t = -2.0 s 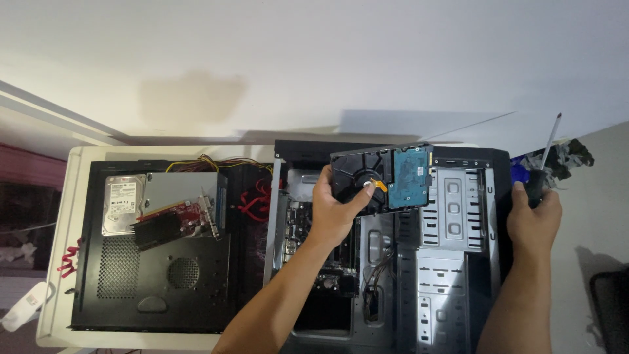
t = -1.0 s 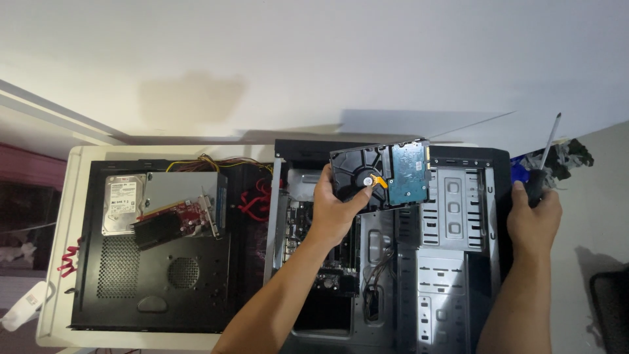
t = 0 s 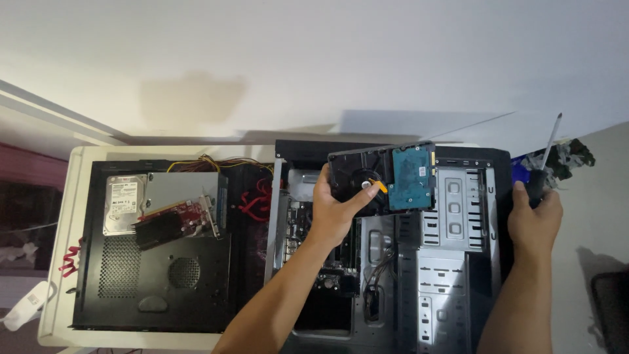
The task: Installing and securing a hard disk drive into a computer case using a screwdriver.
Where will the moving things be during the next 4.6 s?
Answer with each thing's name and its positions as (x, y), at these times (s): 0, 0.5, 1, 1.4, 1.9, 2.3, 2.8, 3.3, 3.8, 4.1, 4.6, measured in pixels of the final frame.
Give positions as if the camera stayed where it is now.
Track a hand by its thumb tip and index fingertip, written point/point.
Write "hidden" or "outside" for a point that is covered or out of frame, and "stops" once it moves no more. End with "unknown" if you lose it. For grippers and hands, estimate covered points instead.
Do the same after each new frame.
hard disk drive with teal circuit board: (382, 179) (381, 176) (382, 180) (361, 193) (385, 230) (411, 256) outside (379, 334) (357, 336) outside (355, 352)
screwdriver with dark green handle: (543, 168) (541, 169) (556, 174) (570, 179) (593, 207) (517, 263) outside outside (446, 328) (425, 335) (411, 340)
left hand: (373, 189)/(355, 165) (373, 191)/(354, 175) (374, 190)/(361, 177) (338, 163)/(372, 180) (370, 189)/(387, 194) (427, 215)/(425, 226) (409, 293)/(410, 296) (363, 322)/(364, 306) (341, 345)/(350, 350) outside outside/(341, 350)
right hand: (521, 182)/(528, 190) (520, 183)/(529, 189) (528, 185)/(530, 194) (539, 182)/(535, 198) (576, 196)/(575, 205) (494, 263)/(468, 243) outside outside (439, 338)/(412, 316) (421, 352)/(391, 320) (405, 334)/(386, 317)

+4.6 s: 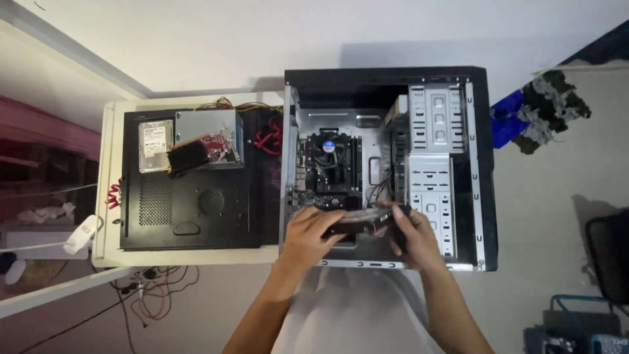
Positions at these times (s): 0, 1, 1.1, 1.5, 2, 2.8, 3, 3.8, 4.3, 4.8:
hard disk drive with teal circuit board: (356, 221) (328, 230) (332, 226) (351, 217) (370, 217) (378, 216) (378, 216) (383, 216) (387, 217) (396, 219)
screwdriver with dark green handle: (401, 212) (352, 229) (358, 222) (564, 225) (564, 229) (563, 226) (562, 225) (557, 224) (551, 221) (548, 221)
left hand: (346, 225)/(344, 213) (324, 238)/(321, 220) (324, 233)/(325, 215) (342, 227)/(341, 210) (358, 227)/(359, 213) (367, 224)/(368, 209) (366, 224)/(369, 212) (371, 224)/(373, 208) (375, 226)/(378, 212) (390, 222)/(395, 214)
right hand: (395, 205)/(381, 201) (355, 239)/(352, 223) (364, 231)/(363, 216) (537, 209)/(524, 210) (540, 214)/(526, 215) (538, 210)/(523, 213) (537, 210)/(522, 212) (532, 208)/(518, 212) (527, 205)/(514, 210) (523, 205)/(512, 208)

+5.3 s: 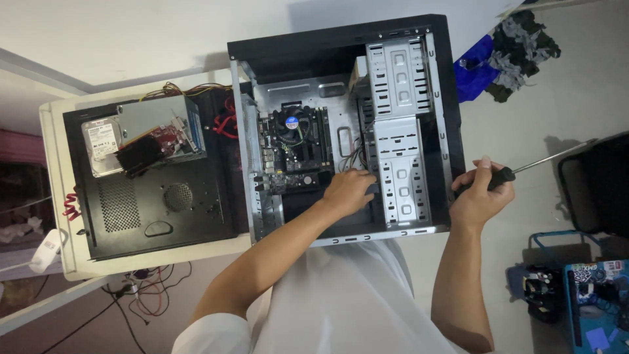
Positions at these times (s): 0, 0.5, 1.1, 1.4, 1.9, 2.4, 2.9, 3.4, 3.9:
hard disk drive with teal circuit board: (374, 188) (374, 189) (374, 189) (375, 189) (372, 189) (364, 193) (362, 196) (345, 203) (345, 203)
screwdriver with dark green handle: (512, 172) (512, 174) (510, 173) (511, 173) (509, 171) (509, 173) (507, 170) (510, 171) (500, 177)
left hand: (371, 192)/(375, 183) (372, 195)/(374, 186) (375, 196)/(376, 182) (375, 196)/(377, 183) (375, 197)/(376, 185) (375, 196)/(375, 183) (374, 195)/(372, 190) (372, 204)/(371, 172) (169, 190)/(171, 188)

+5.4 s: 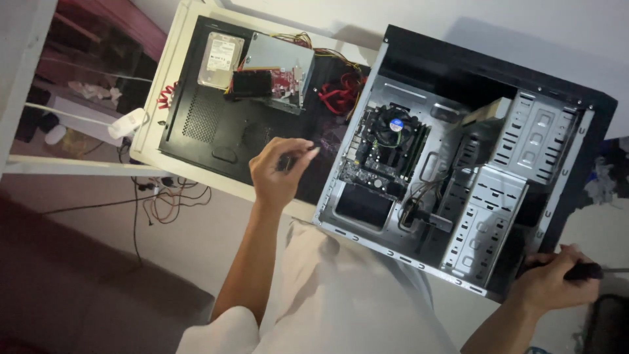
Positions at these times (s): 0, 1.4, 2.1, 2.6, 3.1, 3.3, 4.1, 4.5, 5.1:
screwdriver with dark green handle: (597, 270) (406, 223) (403, 223) (402, 213) (427, 214) (513, 224) (534, 264) (535, 258) (523, 251)
small screw: (316, 147) (374, 180) (374, 182) (373, 172) (393, 163) (485, 163) (476, 238) (471, 233) (465, 232)
left hand: (314, 151)/(307, 146) (370, 172)/(376, 183) (373, 174)/(378, 180) (375, 169)/(379, 169) (373, 156)/(393, 164) (423, 192)/(423, 180) (428, 226)/(444, 217) stops
right hand: (578, 251)/(563, 252) (403, 241)/(406, 224) (402, 241)/(408, 228) (406, 232)/(414, 218) (431, 232)/(439, 221) (507, 245)/(536, 238) (565, 265)/(582, 271) (546, 251)/(569, 257) (537, 246)/(560, 251)

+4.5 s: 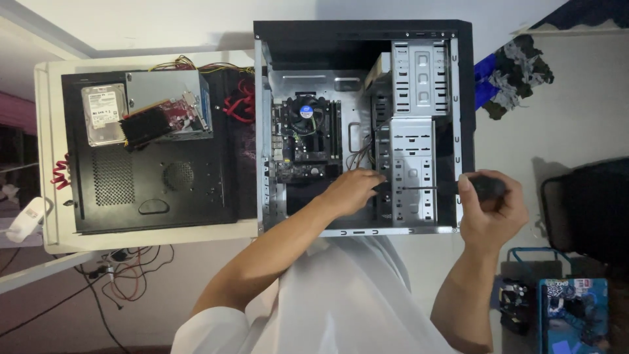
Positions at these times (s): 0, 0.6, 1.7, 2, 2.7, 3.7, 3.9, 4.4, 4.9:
screwdriver with dark green handle: (459, 187) (448, 186) (430, 191) (428, 191) (427, 191) (428, 191) (427, 189) (429, 195) (428, 195)
left hand: (375, 192)/(385, 179) (375, 192)/(385, 179) (401, 189)/(398, 184) (399, 188)/(390, 174) (398, 189)/(389, 176) (397, 189)/(394, 183) (398, 189)/(397, 189) (399, 189)/(377, 192) (387, 196)/(397, 181)
right hand: (464, 178)/(483, 175) (457, 176)/(475, 172) (435, 205)/(450, 191) (440, 209)/(450, 191) (438, 208)/(446, 188) (431, 203)/(445, 187) (430, 206)/(443, 185) (443, 204)/(450, 197) (427, 203)/(453, 203)

